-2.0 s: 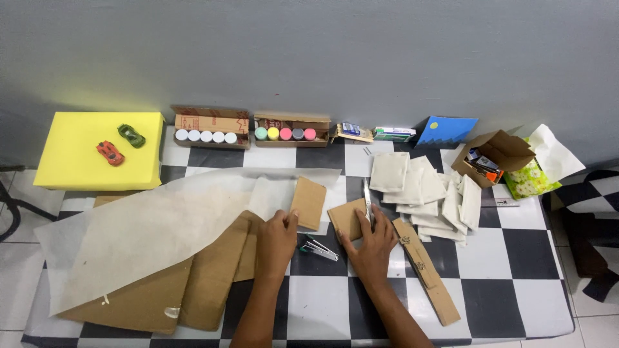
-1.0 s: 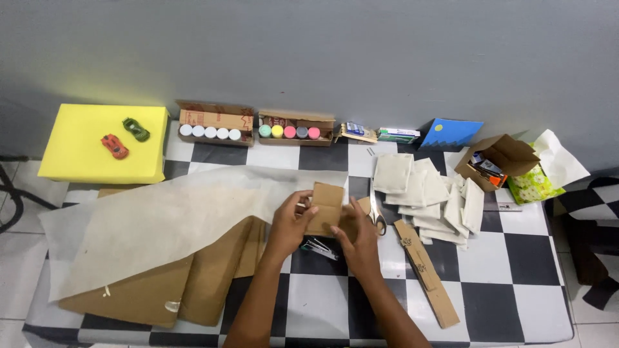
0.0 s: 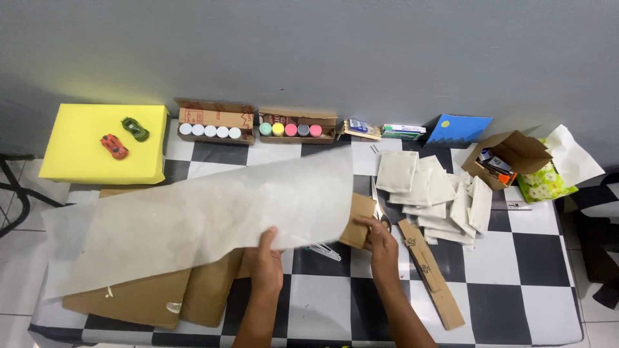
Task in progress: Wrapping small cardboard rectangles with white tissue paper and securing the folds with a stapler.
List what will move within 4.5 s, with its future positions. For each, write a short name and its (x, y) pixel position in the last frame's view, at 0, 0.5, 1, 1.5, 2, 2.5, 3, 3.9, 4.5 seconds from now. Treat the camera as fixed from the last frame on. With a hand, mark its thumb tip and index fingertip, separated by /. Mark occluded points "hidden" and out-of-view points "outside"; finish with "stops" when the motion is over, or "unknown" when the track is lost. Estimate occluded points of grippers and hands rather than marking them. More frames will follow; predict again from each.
small cardboard rectangle: (358, 220) (337, 227) (328, 231) (326, 234) (327, 234) (330, 234) (331, 231) (325, 239) (322, 237)
long white tissue paper sheet: (203, 218) (206, 231) (199, 236) (201, 240) (202, 240) (202, 239) (202, 237) (212, 237) (213, 238)
left hand: (274, 228)/(275, 237) (302, 256)/(303, 282) (322, 208)/(317, 177) (317, 201)/(317, 200) (317, 204)/(317, 203) (314, 209)/(315, 204) (321, 228)/(308, 226) (318, 231)/(313, 232) (312, 231)/(308, 236)
right hand: (376, 225)/(355, 222) (345, 221)/(344, 211) (339, 228)/(342, 215) (340, 235)/(346, 219) (341, 233)/(345, 218) (345, 232)/(347, 217) (346, 230)/(347, 218) (351, 220)/(347, 218) (344, 229)/(347, 224)

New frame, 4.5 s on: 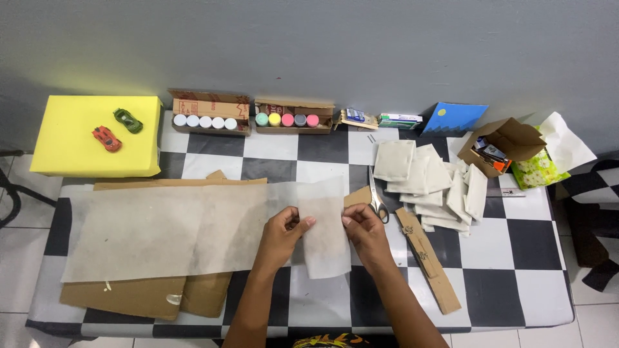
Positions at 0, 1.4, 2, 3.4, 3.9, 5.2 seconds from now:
small cardboard rectangle: (322, 226) (320, 224) (322, 223) (323, 217) (322, 215) (320, 203)
left hand: (312, 221)/(307, 226) (310, 218)/(305, 224) (314, 217)/(310, 221) (319, 217)/(308, 214) (322, 214)/(312, 212) (358, 261)/(362, 261)
right hand: (343, 218)/(346, 213) (341, 221)/(341, 216) (343, 221)/(339, 216) (342, 215)/(348, 205) (345, 212)/(351, 203) (336, 203)/(349, 216)

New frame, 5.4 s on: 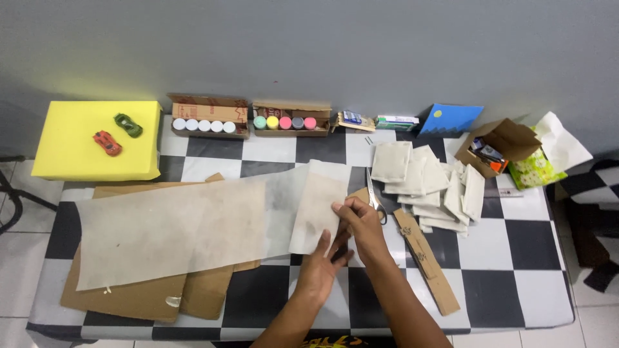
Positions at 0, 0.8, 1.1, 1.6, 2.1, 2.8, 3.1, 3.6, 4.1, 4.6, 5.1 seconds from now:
small cardboard rectangle: (319, 203) (311, 200) (301, 198) (298, 197) (318, 202) (321, 205) (320, 205) (319, 204) (317, 203) (325, 200) (335, 201)
long white tissue paper sheet: (219, 223) (217, 223) (215, 222) (212, 221) (222, 216) (224, 215) (225, 216) (225, 217) (225, 218) (227, 217) (233, 217)
small green and silver stapler: hidden (325, 244) (325, 244) (333, 217) (342, 220) (341, 219) (341, 219) (337, 219) (339, 214) (362, 206) (370, 202)
left hand: (328, 233)/(336, 221) (317, 221)/(303, 210) (308, 216)/(291, 205) (305, 216)/(285, 201) (322, 223)/(307, 204) (324, 226)/(309, 209) (323, 227)/(307, 208) (319, 225)/(301, 208) (322, 211)/(299, 199) (339, 239)/(330, 219) (308, 206)/(301, 211)
right hand: (334, 205)/(344, 218) (369, 206)/(372, 203) (347, 223)/(350, 220) (333, 225)/(330, 207) (342, 224)/(336, 224) (342, 222)/(346, 226) (342, 222)/(344, 226) (337, 221)/(344, 227) (338, 217)/(335, 219) (342, 210)/(355, 217) (352, 206)/(357, 204)

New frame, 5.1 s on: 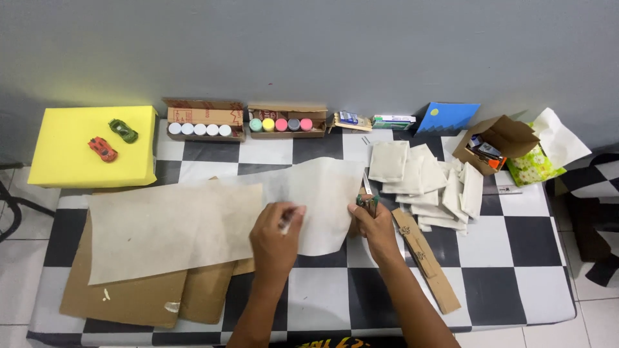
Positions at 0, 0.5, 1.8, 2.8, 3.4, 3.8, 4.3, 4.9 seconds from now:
small cardboard rectangle: (332, 202) (331, 205) (313, 200) (309, 196) (310, 197) (305, 193) (308, 196) (313, 198)
long white tissue paper sheet: (230, 218) (232, 219) (234, 210) (225, 201) stops
small green and silver stapler: (367, 203) (366, 201) (350, 200) (349, 212) (351, 213) (343, 209) (323, 214) (324, 215)
left hand: (304, 208)/(297, 213) (295, 206)/(292, 191) (312, 209)/(296, 196) (311, 208)/(302, 202) (317, 208)/(301, 203) (311, 206)/(297, 202) (315, 206)/(294, 195) (317, 208)/(300, 197)
right hand: (350, 207)/(354, 205) (350, 206)/(354, 200) (332, 209)/(338, 192) (322, 207)/(336, 215) (322, 206)/(339, 214) (326, 204)/(334, 213) (327, 216)/(316, 216) (323, 216)/(319, 218)

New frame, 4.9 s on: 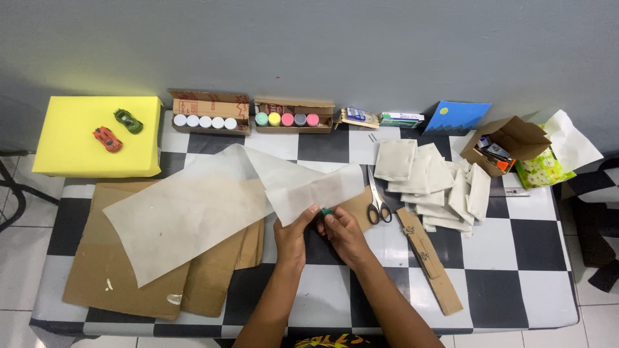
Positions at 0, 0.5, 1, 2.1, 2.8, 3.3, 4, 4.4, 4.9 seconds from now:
small cardboard rectangle: (315, 194) (315, 194) (317, 193) (302, 191) (321, 200) (320, 206) (363, 195) (346, 204) (322, 206)
long white tissue paper sheet: (225, 195) (226, 195) (229, 195) (222, 203) (230, 206) (230, 207) (251, 211) (240, 195) (226, 194)
small green and silver stapler: (326, 212) (322, 213) (323, 208) (372, 223) (368, 222) (374, 221) (403, 215) (380, 221) (361, 229)
left hand: (320, 205)/(302, 194) (319, 205)/(305, 195) (332, 210)/(319, 199) (290, 194)/(277, 185) (309, 210)/(302, 201) (307, 213)/(302, 207) (287, 227)/(292, 207) (255, 214)/(260, 188) (313, 228)/(293, 199)
right hand: (325, 213)/(321, 215) (320, 213)/(319, 216) (323, 208)/(320, 210) (357, 216)/(358, 228) (337, 217)/(353, 225) (339, 220)/(355, 227) (374, 207)/(389, 215) (351, 219)/(363, 222) (339, 220)/(349, 226)

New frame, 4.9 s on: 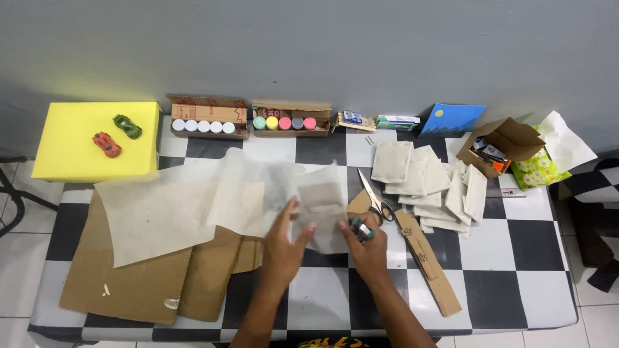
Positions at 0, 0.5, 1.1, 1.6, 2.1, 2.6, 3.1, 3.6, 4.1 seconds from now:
small cardboard rectangle: (322, 207) (308, 206) (291, 205) (286, 211) stops
small green and silver stapler: (362, 229) (328, 257) (351, 250) stops
black-handled scissors: (375, 199) (375, 199) (375, 199) (378, 198) (366, 225) (360, 246) (346, 235) (346, 235) (336, 230)
left hand: (314, 229)/(293, 201) (312, 222)/(311, 216) (293, 207)/(283, 194) (299, 203)/(279, 199) (285, 200)/(278, 200) (282, 207)/(281, 200) (283, 204)/(280, 202) (283, 203)/(283, 202) (287, 205)/(287, 207)
right hand: (340, 220)/(349, 226) (316, 253)/(313, 233) (342, 253)/(355, 233) (371, 221)/(385, 206) (369, 250)/(365, 226) (368, 274)/(365, 245) (360, 257)/(352, 232) (362, 253)/(352, 234) (350, 252)/(345, 232)

